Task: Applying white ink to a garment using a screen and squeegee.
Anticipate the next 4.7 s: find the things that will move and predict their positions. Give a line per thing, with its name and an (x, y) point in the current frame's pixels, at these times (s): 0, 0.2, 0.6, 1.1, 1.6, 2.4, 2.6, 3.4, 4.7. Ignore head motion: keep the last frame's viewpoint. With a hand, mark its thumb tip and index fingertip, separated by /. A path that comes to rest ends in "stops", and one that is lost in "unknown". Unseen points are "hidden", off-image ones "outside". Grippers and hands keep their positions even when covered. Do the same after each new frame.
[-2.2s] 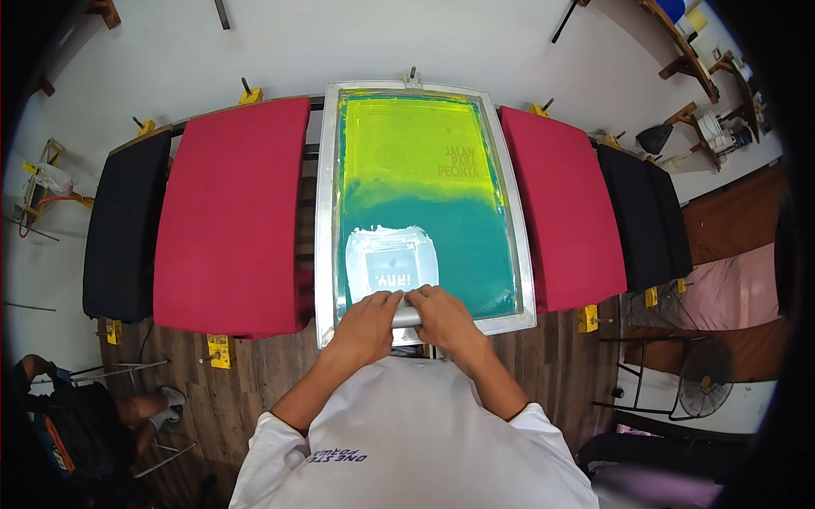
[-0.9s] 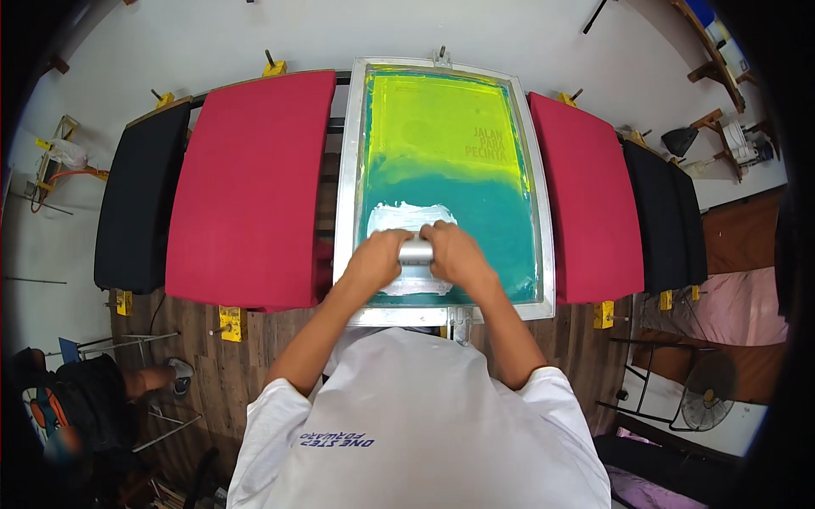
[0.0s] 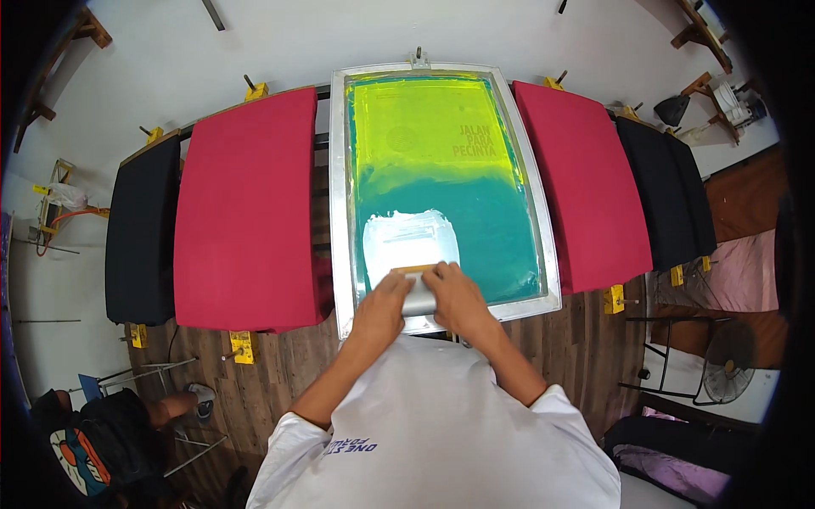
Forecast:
aluminum-handled squeegee: (418, 291) (417, 293) (390, 260) (418, 279) (417, 271) (417, 309) (413, 302) (416, 297) (423, 295)
left hand: (391, 313)/(408, 281) (391, 304)/(411, 281) (367, 270)/(384, 248) (396, 295)/(411, 271) (388, 270)/(417, 256) (390, 328)/(410, 296) (387, 314)/(408, 284) (394, 304)/(411, 282) (401, 311)/(414, 283)
right hand: (441, 302)/(430, 284) (441, 295)/(430, 283) (413, 263)/(405, 249) (443, 277)/(427, 268) (435, 291)/(435, 269) (440, 317)/(427, 296) (437, 308)/(423, 287) (437, 302)/(421, 282) (447, 309)/(426, 279)

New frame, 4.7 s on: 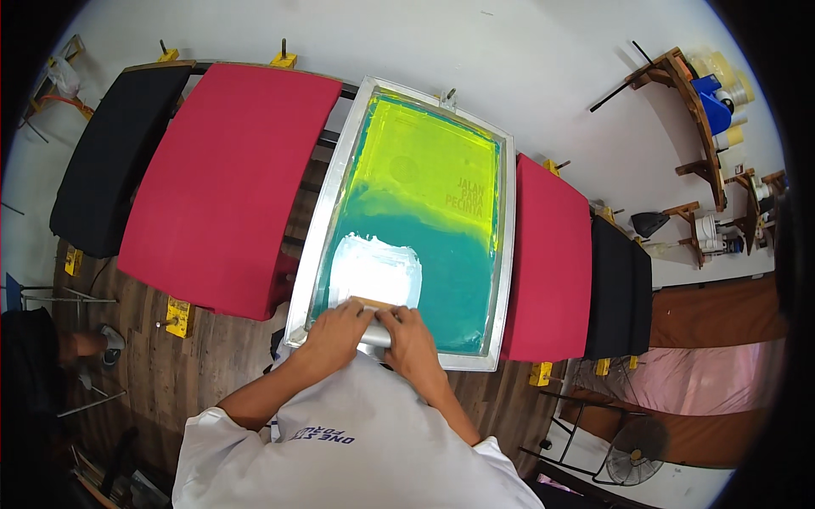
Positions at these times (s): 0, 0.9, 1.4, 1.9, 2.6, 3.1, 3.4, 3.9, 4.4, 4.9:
aluminum-handled squeegee: (374, 324) (366, 331) (372, 291) (377, 296) (375, 325) (374, 311) (385, 313) (382, 314) (392, 277) (375, 323)
left hand: (349, 333)/(369, 310) (340, 335)/(363, 316) (345, 297)/(370, 277) (353, 295)/(375, 284) (347, 324)/(370, 308) (348, 317)/(370, 298) (358, 314)/(376, 301) (354, 321)/(371, 305) (363, 278)/(378, 268) (349, 327)/(365, 311)
right hand: (393, 343)/(382, 310) (385, 347)/(374, 317) (389, 307)/(380, 281) (398, 307)/(385, 286) (394, 337)/(382, 310) (395, 328)/(387, 297) (404, 324)/(389, 299) (398, 332)/(388, 302) (406, 290)/(395, 267) (391, 332)/(382, 313)

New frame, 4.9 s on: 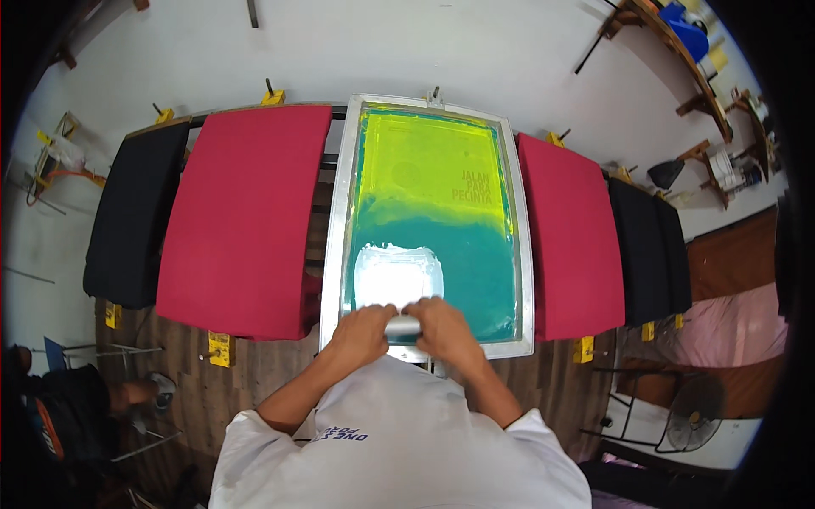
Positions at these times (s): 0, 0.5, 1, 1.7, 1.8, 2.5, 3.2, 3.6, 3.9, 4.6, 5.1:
aluminum-handled squeegee: (402, 324) (397, 288) (399, 321) (394, 319) (393, 298) (391, 288) (393, 333) (401, 319) (404, 314) (404, 335) (382, 289)
left hand: (378, 332)/(391, 315) (376, 294)/(396, 275) (378, 327)/(398, 313) (373, 325)/(394, 307) (373, 305)/(392, 287) (372, 299)/(393, 281) (371, 340)/(394, 322) (375, 331)/(399, 305) (380, 321)/(401, 302) (377, 342)/(400, 315) (355, 300)/(377, 277)
right hand: (420, 331)/(407, 314) (417, 298)/(407, 279) (421, 329)/(409, 314) (417, 326)/(406, 310) (415, 306)/(405, 291) (412, 294)/(404, 283) (415, 338)/(406, 326) (421, 329)/(411, 309) (428, 320)/(410, 302) (427, 341)/(411, 319) (401, 297)/(393, 280)

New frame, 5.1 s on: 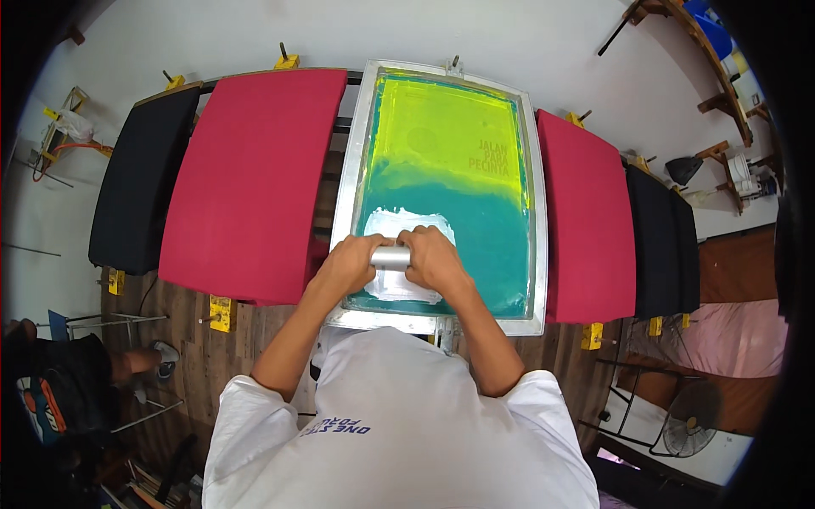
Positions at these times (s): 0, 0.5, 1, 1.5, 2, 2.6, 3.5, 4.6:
aluminum-handled squeegee: (391, 256) (402, 283) (399, 307) (412, 283) (417, 236) (408, 309) (406, 288) (405, 295)
left hand: (362, 266)/(386, 243) (378, 290)/(404, 272) (373, 317)/(400, 288) (386, 293)/(409, 271) (393, 246)/(407, 231) (384, 309)/(406, 291) (385, 293)/(403, 283) (378, 304)/(401, 278)
right hand: (410, 266)/(403, 247) (428, 292)/(415, 276) (423, 314)/(411, 292) (429, 296)/(422, 278) (438, 248)/(425, 231) (430, 314)/(418, 294) (430, 300)/(414, 283) (428, 309)/(414, 282)

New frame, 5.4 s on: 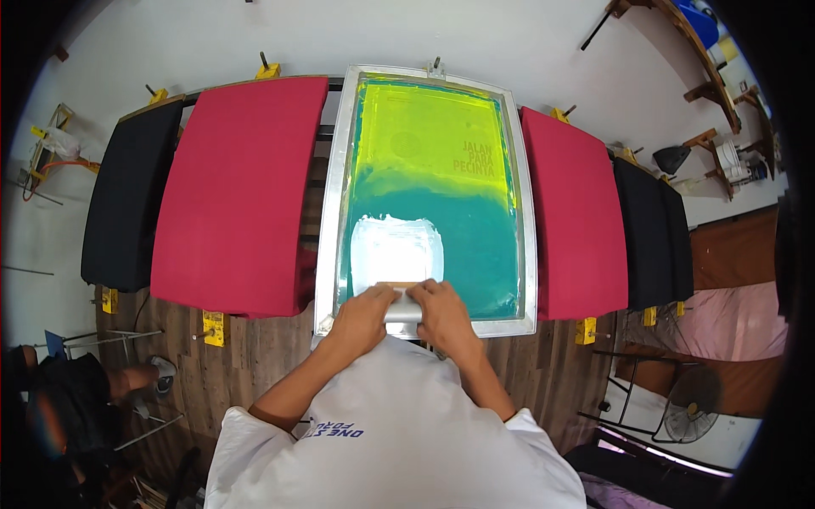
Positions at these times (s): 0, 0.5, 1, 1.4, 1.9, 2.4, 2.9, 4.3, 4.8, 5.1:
aluminum-handled squeegee: (401, 304) (401, 251) (397, 297) (399, 233) (400, 237) (406, 251) (404, 282) (412, 305) (402, 310) (396, 309)
left hand: (378, 315)/(396, 290) (378, 256)/(395, 243) (374, 303)/(390, 289) (373, 241)/(387, 230) (373, 243)/(390, 233) (378, 257)/(393, 247) (379, 286)/(390, 279) (390, 316)/(394, 299) (377, 320)/(389, 297) (368, 324)/(387, 294)
right hand: (426, 317)/(411, 291) (426, 258)/(413, 242) (422, 305)/(409, 287) (418, 243)/(408, 229) (419, 248)/(409, 232) (424, 264)/(412, 247) (424, 294)/(412, 277) (451, 346)/(475, 332) (442, 353)/(445, 348) (436, 352)/(443, 346)

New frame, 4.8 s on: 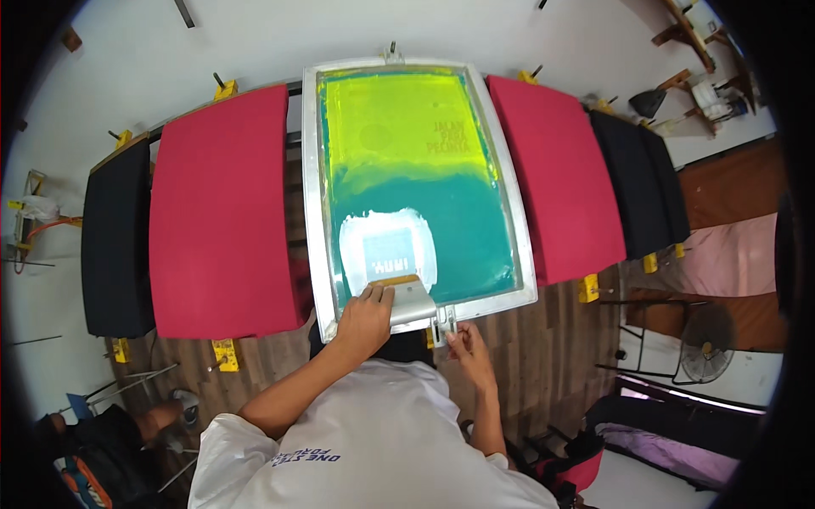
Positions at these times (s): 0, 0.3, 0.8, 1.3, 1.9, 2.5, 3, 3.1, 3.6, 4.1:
aluminum-handled squeegee: (401, 300) (395, 300) (397, 298) (395, 296) (391, 291) (375, 280) (384, 281) (394, 266) (416, 255) (393, 279)
left hand: (379, 315)/(386, 291) (371, 321)/(383, 288) (373, 317)/(382, 287) (370, 314)/(381, 286) (371, 303)/(392, 277) (353, 306)/(371, 268) (384, 293)/(388, 270) (392, 278)/(391, 257) (427, 275)/(425, 260) (382, 304)/(396, 272)
right hand: (449, 333)/(451, 327) (443, 334)/(448, 326) (443, 332)/(446, 326) (443, 336)/(454, 323) (411, 290)/(404, 281) (392, 293)/(380, 273) (407, 304)/(396, 275) (405, 291)/(401, 259) (415, 285)/(419, 259) (419, 295)/(403, 273)

